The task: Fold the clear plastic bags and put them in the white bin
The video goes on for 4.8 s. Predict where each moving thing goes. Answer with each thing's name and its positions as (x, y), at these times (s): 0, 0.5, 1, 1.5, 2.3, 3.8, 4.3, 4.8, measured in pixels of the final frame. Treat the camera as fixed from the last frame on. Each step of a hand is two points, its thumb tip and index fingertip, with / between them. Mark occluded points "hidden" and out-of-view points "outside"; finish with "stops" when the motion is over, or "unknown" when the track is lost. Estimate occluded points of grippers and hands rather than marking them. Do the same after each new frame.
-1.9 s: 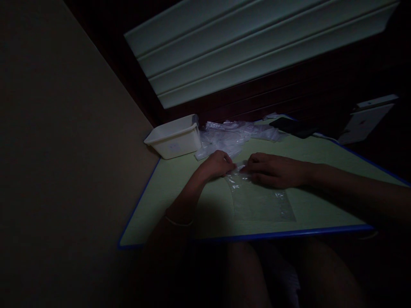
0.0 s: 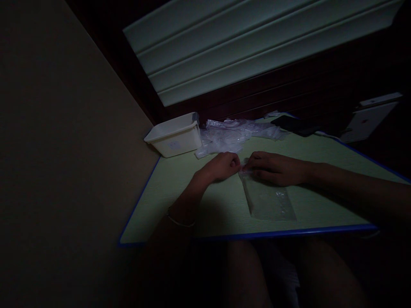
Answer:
left hand: (239, 168)/(239, 170) (238, 168)/(237, 169) (238, 169)/(237, 170) (244, 178)/(238, 169) (245, 185)/(238, 168) (284, 288)/(268, 219) (251, 189)/(249, 180) (243, 173)/(244, 176)
right hand: (256, 175)/(245, 174) (255, 175)/(245, 174) (256, 177)/(246, 171) (256, 177)/(248, 174) (257, 176)/(246, 174) (255, 176)/(240, 171) (256, 176)/(240, 172) (260, 154)/(253, 154)

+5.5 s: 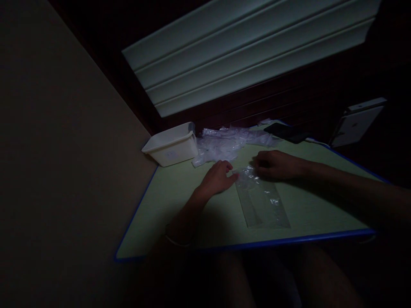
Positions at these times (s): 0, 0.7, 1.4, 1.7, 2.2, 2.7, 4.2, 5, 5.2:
left hand: (239, 175)/(232, 170) (243, 180)/(248, 174) (244, 182)/(256, 177) (244, 182)/(255, 177) (245, 182)/(255, 177) (247, 185)/(258, 184) (245, 168)/(241, 163) (241, 173)/(240, 164) (241, 173)/(240, 164)
right hand: (257, 169)/(260, 170) (258, 168)/(257, 168) (270, 161)/(280, 165) (268, 173)/(281, 176) (262, 167)/(269, 171) (261, 168)/(260, 163) (250, 168)/(249, 159) (246, 170)/(248, 170) (245, 173)/(249, 171)

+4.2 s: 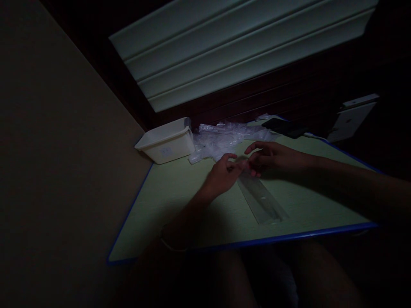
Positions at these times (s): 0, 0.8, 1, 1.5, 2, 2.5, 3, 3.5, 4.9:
clear plastic bag: (259, 192) (256, 192) (257, 192) (255, 192) (253, 184) (256, 184) (261, 190) (256, 193) (250, 191)
left hand: (244, 163)/(239, 159) (240, 169)/(238, 160) (239, 170)/(238, 160) (240, 169)/(235, 157) (243, 161)/(242, 169) (249, 169)/(246, 169) (254, 177)/(251, 171) (253, 181)/(247, 164) (249, 163)/(247, 170)
right hand: (249, 163)/(247, 154) (244, 166)/(246, 166) (244, 169)/(247, 167) (245, 167)/(248, 161) (245, 157)/(251, 150) (244, 157)/(245, 160) (244, 156)/(248, 157) (254, 157)/(252, 154) (247, 166)/(249, 164)

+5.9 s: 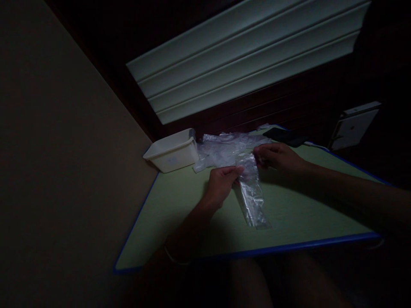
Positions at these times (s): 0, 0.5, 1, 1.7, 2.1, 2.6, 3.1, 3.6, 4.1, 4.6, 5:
clear plastic bag: (252, 191) (242, 178) (228, 166) (248, 181) (238, 174) (225, 166) (255, 184) (257, 184) (260, 188) (262, 191) (260, 189)
left hand: (243, 168)/(245, 171) (230, 159)/(231, 162) (215, 154)/(214, 156) (237, 160)/(238, 165) (226, 156)/(228, 160) (212, 152)/(213, 155) (241, 160)/(245, 165) (245, 164)/(250, 168) (245, 163)/(250, 174) (237, 157)/(241, 161) (239, 160)/(243, 164)
right hand: (251, 152)/(257, 163) (245, 179)/(254, 187) (249, 184)/(253, 191) (246, 173)/(253, 183) (246, 182)/(257, 188) (250, 186)/(253, 191) (250, 161)/(255, 168) (253, 150)/(260, 162) (245, 172)/(247, 180) (246, 175)/(247, 185) (245, 173)/(247, 181)

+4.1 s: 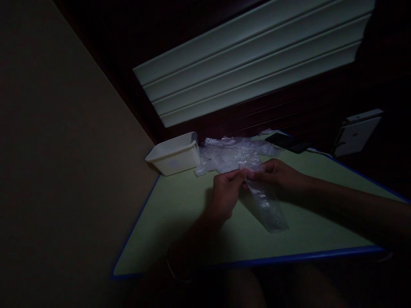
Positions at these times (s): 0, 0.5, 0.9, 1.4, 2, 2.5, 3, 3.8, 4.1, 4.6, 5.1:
clear plastic bag: (262, 194) (265, 198) (262, 195) (256, 189) (242, 175) (236, 171) (255, 190) (255, 191) (257, 194) (258, 194) (261, 198)
left hand: (248, 168)/(252, 180) (239, 163)/(244, 166) (242, 165)/(246, 170) (242, 169)/(241, 171) (230, 162)/(227, 166) (222, 158)/(219, 162) (242, 169)/(241, 174) (242, 170)/(241, 172) (245, 172)/(244, 176) (243, 173)/(242, 174) (241, 174)/(242, 171)
right hand: (248, 178)/(249, 186) (248, 181)/(249, 191) (248, 179)/(249, 187) (247, 181)/(250, 187) (247, 188)/(245, 197) (251, 202)/(248, 208) (249, 171)/(253, 177) (249, 172)/(253, 177) (250, 173)/(254, 179) (252, 172)/(256, 178) (254, 172)/(251, 171)

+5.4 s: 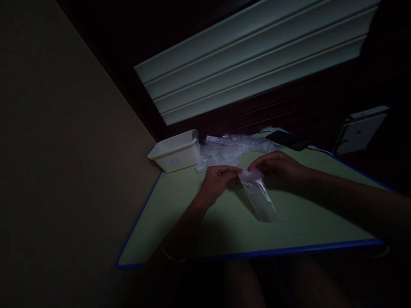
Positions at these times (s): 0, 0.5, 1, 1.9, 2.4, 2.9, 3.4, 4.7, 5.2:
clear plastic bag: (258, 194) (253, 189) (255, 191) (252, 190) (252, 187) (249, 184) stops
left hand: (239, 173)/(242, 171) (243, 173)/(240, 170) (245, 169)/(242, 167) (247, 169)/(246, 172) (246, 172)/(242, 174) (247, 171)/(244, 174) (248, 173)/(246, 176) (242, 172)/(243, 170) (241, 173)/(243, 172)
right hand: (257, 168)/(251, 170) (250, 169)/(246, 163) (248, 168)/(250, 174) (248, 172)/(253, 179) (249, 168)/(253, 176) (249, 169)/(251, 177) (249, 171)/(252, 178) (253, 169)/(249, 168) (257, 172)/(251, 174)

